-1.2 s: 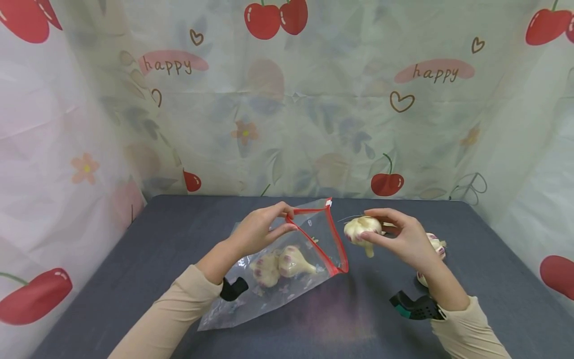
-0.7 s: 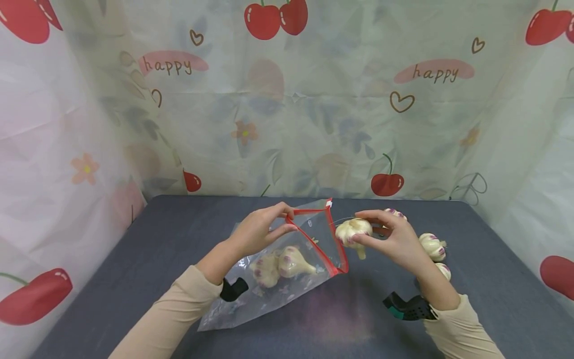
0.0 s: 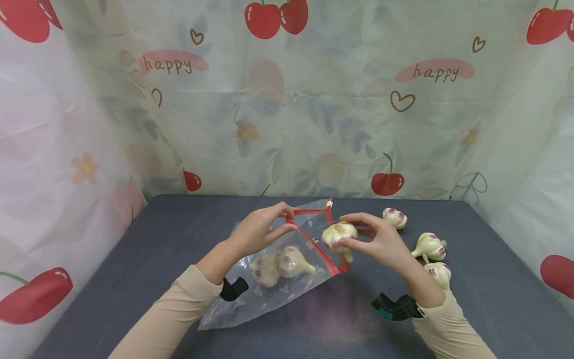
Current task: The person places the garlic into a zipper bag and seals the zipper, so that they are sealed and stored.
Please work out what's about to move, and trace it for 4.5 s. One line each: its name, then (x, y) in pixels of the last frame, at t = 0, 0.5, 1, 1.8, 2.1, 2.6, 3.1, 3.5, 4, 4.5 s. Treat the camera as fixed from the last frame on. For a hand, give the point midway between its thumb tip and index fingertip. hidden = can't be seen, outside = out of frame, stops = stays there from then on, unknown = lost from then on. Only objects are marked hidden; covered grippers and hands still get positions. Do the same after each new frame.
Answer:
white garlic bulb with purple streaks: (339, 237) (330, 240) (325, 243) (312, 254) (311, 255) stops
right hand: (339, 229) (329, 233) (323, 236) (320, 238) (322, 237) (335, 235) (363, 230) (386, 229) (406, 237) (417, 247)

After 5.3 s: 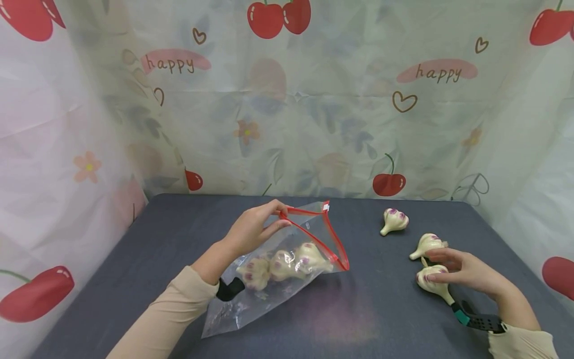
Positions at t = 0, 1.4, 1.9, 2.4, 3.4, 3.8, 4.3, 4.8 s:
white garlic bulb with purple streaks: (435, 280) (428, 267) (425, 260) (418, 252) (397, 238) (387, 237) (373, 240) (362, 240)
right hand: (421, 261) (417, 252) (414, 244) (409, 238) (391, 228) (380, 227) (368, 231) (356, 233)

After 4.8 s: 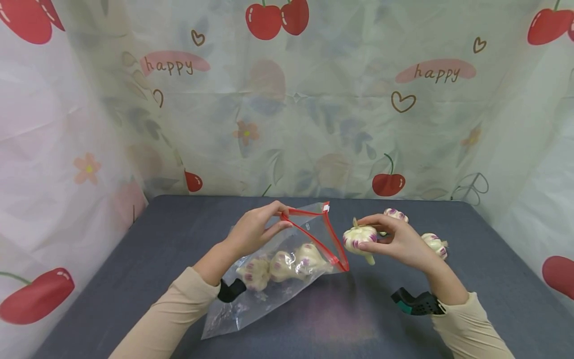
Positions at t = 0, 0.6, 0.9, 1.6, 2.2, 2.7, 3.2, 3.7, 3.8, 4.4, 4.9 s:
white garlic bulb with purple streaks: (309, 258) (309, 259) (308, 259) (308, 259) (307, 259) (299, 261) (288, 262) (283, 263) stops
white garlic bulb with purple streaks: (361, 240) (345, 243) (340, 244) (334, 245) (331, 245) (322, 248) (310, 252) (304, 257) stops
right hand: (356, 234) (343, 238) (337, 239) (331, 239) (329, 239) (325, 243) (315, 248) (315, 250) (318, 247) (339, 238) (362, 231)

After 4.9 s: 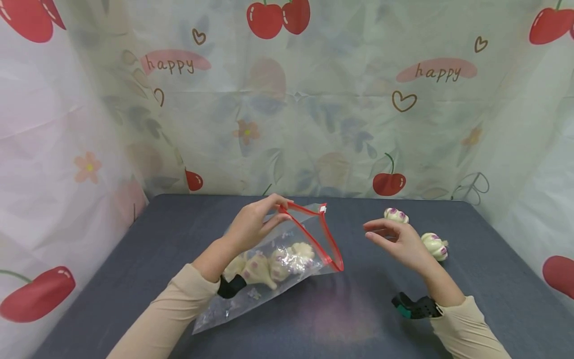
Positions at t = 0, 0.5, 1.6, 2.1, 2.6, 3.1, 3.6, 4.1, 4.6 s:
white garlic bulb with purple streaks: (433, 246) (433, 246) (433, 246) (433, 246) (430, 246) (430, 247) (427, 242) (422, 234) (414, 226)
left hand: (288, 213) (282, 205) (279, 201) (279, 202) (279, 202) stops
right hand: (363, 230) (382, 226) (430, 224) (431, 230) (427, 235) (425, 237) (424, 234) (418, 227) (409, 220)

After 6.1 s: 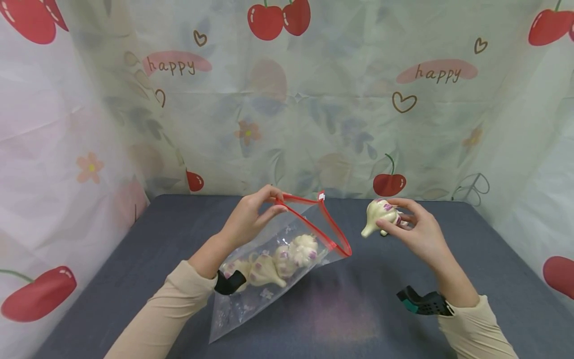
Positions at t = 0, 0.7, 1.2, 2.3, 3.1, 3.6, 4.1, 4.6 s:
white garlic bulb with purple streaks: (381, 215) (363, 215) (349, 215) (325, 222) (295, 232) (294, 231) (292, 228) (290, 227)
right hand: (379, 210) (362, 212) (348, 212) (327, 219) (318, 226) (322, 225) (338, 221) (350, 216)

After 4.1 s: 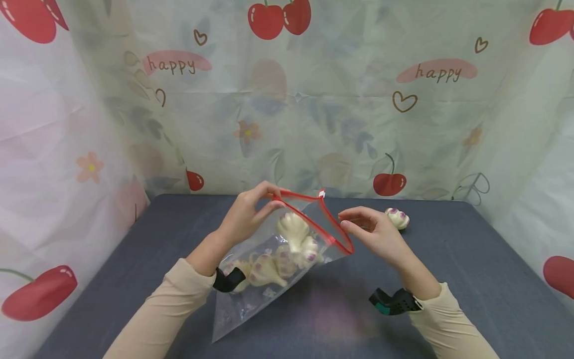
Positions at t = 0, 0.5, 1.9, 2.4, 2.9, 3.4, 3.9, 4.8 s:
right hand: (338, 220) (351, 216) (398, 211) (395, 213) (393, 214) (393, 214) (395, 212) (395, 206)

